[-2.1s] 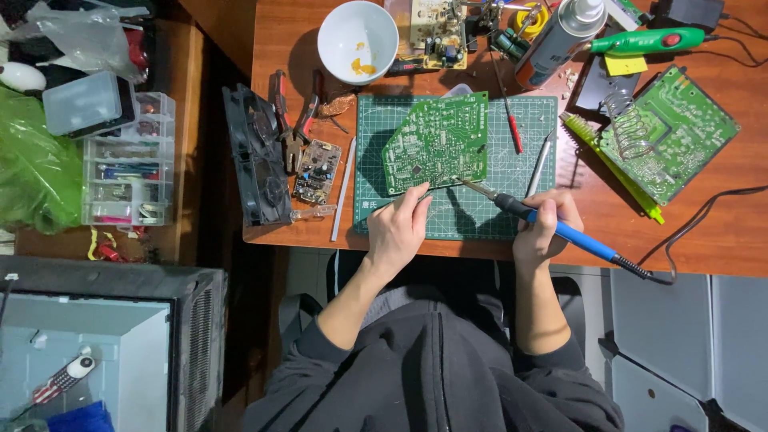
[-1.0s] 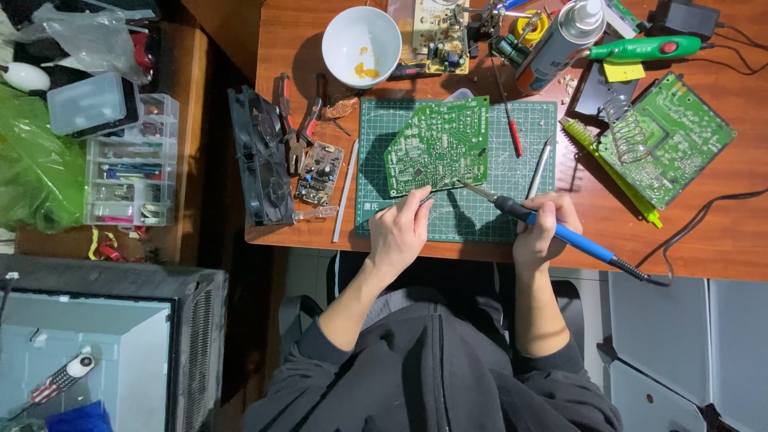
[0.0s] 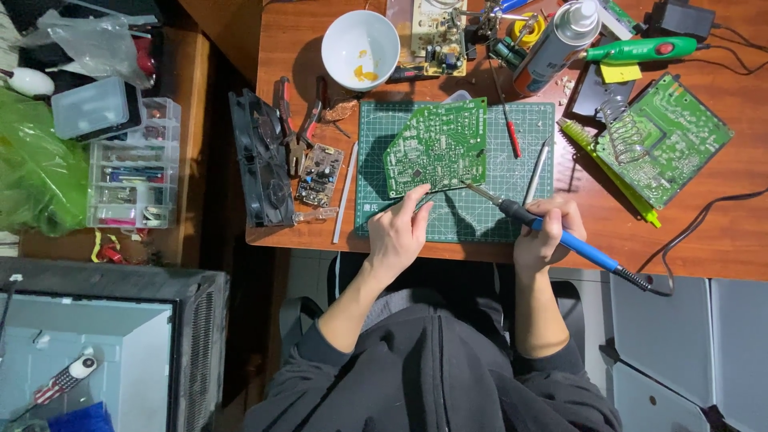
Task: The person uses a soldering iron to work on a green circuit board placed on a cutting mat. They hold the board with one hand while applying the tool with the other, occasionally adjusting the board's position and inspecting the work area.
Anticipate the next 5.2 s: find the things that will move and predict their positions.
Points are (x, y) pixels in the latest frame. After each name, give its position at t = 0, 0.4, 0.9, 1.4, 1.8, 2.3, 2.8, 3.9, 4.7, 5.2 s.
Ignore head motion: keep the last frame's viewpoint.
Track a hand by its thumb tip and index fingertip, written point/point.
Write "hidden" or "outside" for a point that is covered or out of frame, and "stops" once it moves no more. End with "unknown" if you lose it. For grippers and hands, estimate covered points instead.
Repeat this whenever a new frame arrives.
blue soldering iron: (554, 233) (557, 235) (554, 234) (557, 238) (553, 238) (539, 236) (540, 235) stops
black tweezers: (424, 200) (423, 201) (421, 202) (415, 197) (408, 189) (408, 191) (408, 199) (396, 189) (394, 191) (404, 197)
left hand: (430, 203)/(429, 189) (429, 206)/(428, 186) (429, 208)/(426, 191) (418, 206)/(409, 219) (403, 204)/(406, 215) (400, 206)/(404, 219) (404, 208)/(404, 224) (393, 203)/(403, 183) (391, 200)/(398, 182) (413, 203)/(411, 187)
right hand: (561, 210)/(535, 212) (564, 213)/(539, 215) (561, 214)/(538, 216) (566, 217)/(542, 219) (568, 223)/(543, 221) (546, 219)/(523, 212) (549, 216)/(526, 209) stops

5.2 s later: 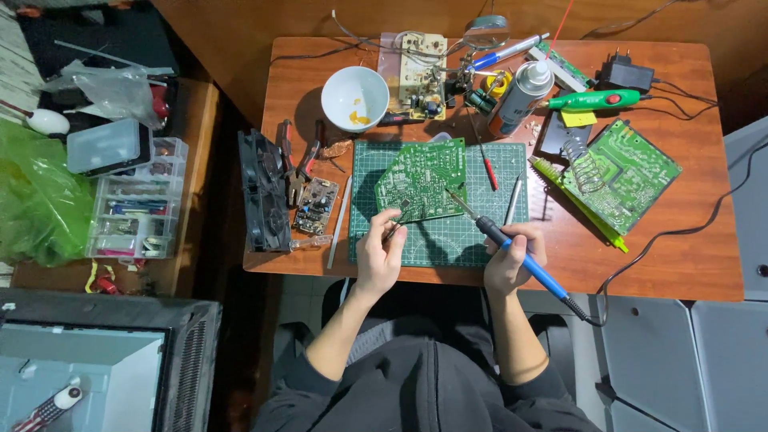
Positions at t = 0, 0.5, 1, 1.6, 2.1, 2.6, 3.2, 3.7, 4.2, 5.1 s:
black tweezers: (394, 224) (397, 225) (402, 223) (404, 224) (404, 225) (403, 225) (404, 225) (404, 225) (411, 221) (414, 224)
left hand: (401, 230)/(399, 216) (406, 222)/(406, 210) (412, 223)/(413, 214) (415, 224)/(413, 215) (416, 225)/(414, 216) (413, 224)/(411, 212) (416, 226)/(415, 217) (417, 225)/(416, 216) (404, 220)/(414, 211) (403, 222)/(415, 214)
right hand: (526, 235)/(505, 229) (533, 241)/(511, 239) (519, 238)/(502, 245) (517, 237)/(498, 242) stops

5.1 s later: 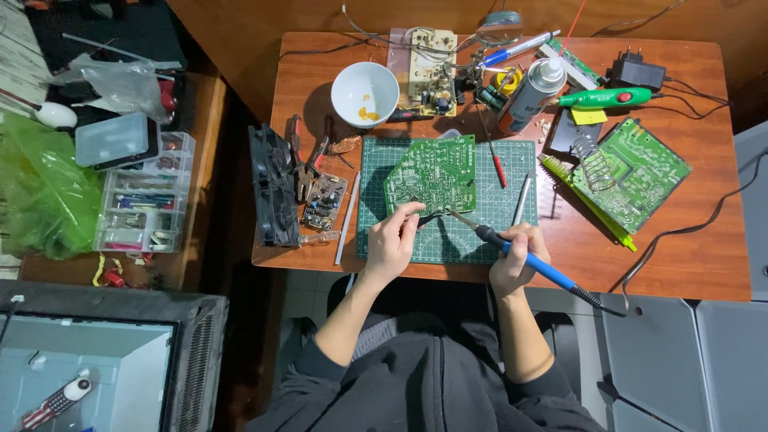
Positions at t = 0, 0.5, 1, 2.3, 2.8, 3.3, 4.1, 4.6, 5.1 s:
blue soldering iron: (527, 258) (527, 257) (531, 259) (531, 256) (533, 257) (533, 255) (542, 257) (534, 253) (534, 254)
left hand: (413, 217)/(425, 209) (411, 215)/(425, 210) (429, 221)/(426, 211) stops
right hand: (527, 232)/(505, 237) (525, 230)/(504, 235) (532, 235)/(509, 238) (530, 230)/(509, 237) (534, 231)/(511, 238) (533, 231)/(510, 235) (547, 234)/(523, 240) (533, 226)/(511, 230) (536, 227)/(513, 232)

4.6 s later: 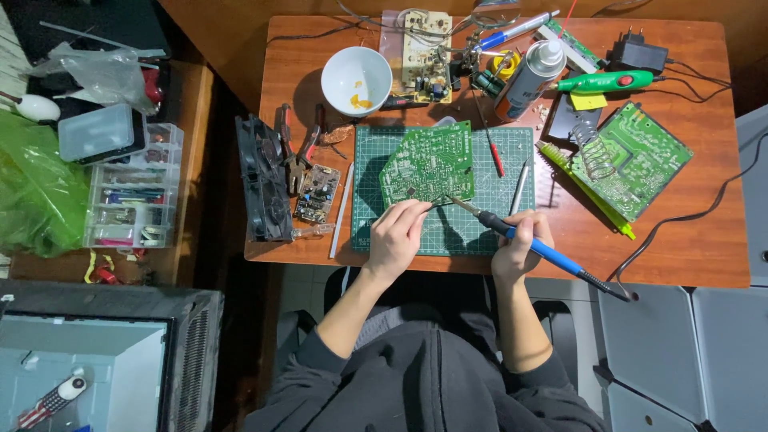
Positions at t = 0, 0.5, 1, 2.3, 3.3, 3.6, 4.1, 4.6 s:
black tweezers: (431, 208) (430, 208) (429, 210) (426, 212) (422, 217) (416, 220) stops
left hand: (424, 212)/(431, 206) (424, 212)/(431, 206) (425, 213)/(432, 206) (423, 213)/(428, 208) (422, 221)/(430, 213) (418, 222)/(423, 210) (417, 223)/(421, 208) (417, 223)/(415, 198)

